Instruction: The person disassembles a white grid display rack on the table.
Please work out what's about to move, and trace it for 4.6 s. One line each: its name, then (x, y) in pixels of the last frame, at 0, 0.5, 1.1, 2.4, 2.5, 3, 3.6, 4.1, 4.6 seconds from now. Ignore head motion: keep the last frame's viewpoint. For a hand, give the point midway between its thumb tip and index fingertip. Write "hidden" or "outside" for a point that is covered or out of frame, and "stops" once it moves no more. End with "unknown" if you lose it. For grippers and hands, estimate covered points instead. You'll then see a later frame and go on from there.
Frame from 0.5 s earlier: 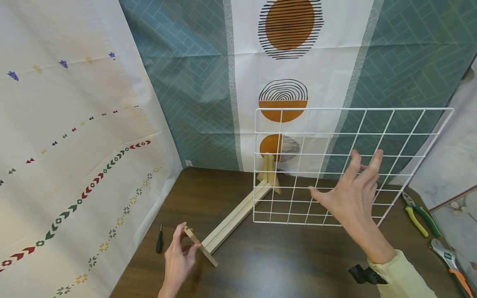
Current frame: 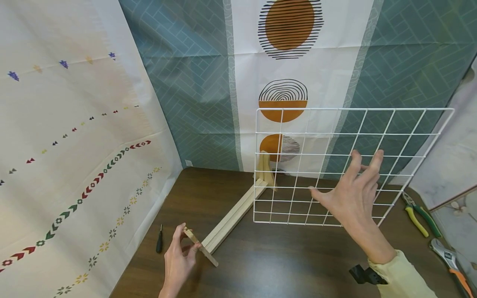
white wire grid panel: (332, 170) (332, 171) (331, 172) (331, 175) (331, 175) (332, 176) (332, 178) (332, 180) (331, 183)
wooden rack base stand: (235, 214) (233, 213) (232, 213) (227, 210) (227, 210) (225, 210) stops
right hand: (331, 171) (330, 172) (330, 173) (329, 176) (329, 176) (329, 177) (329, 179) stops

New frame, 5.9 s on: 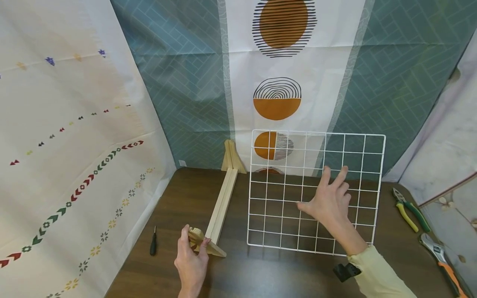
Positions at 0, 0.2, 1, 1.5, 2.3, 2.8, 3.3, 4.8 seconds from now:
white wire grid panel: (312, 193) (311, 195) (302, 204) (296, 209) (292, 214) (290, 215) (288, 217) (287, 219)
right hand: (311, 186) (311, 187) (301, 194) (295, 198) (290, 202) (288, 204) (285, 205) (285, 208)

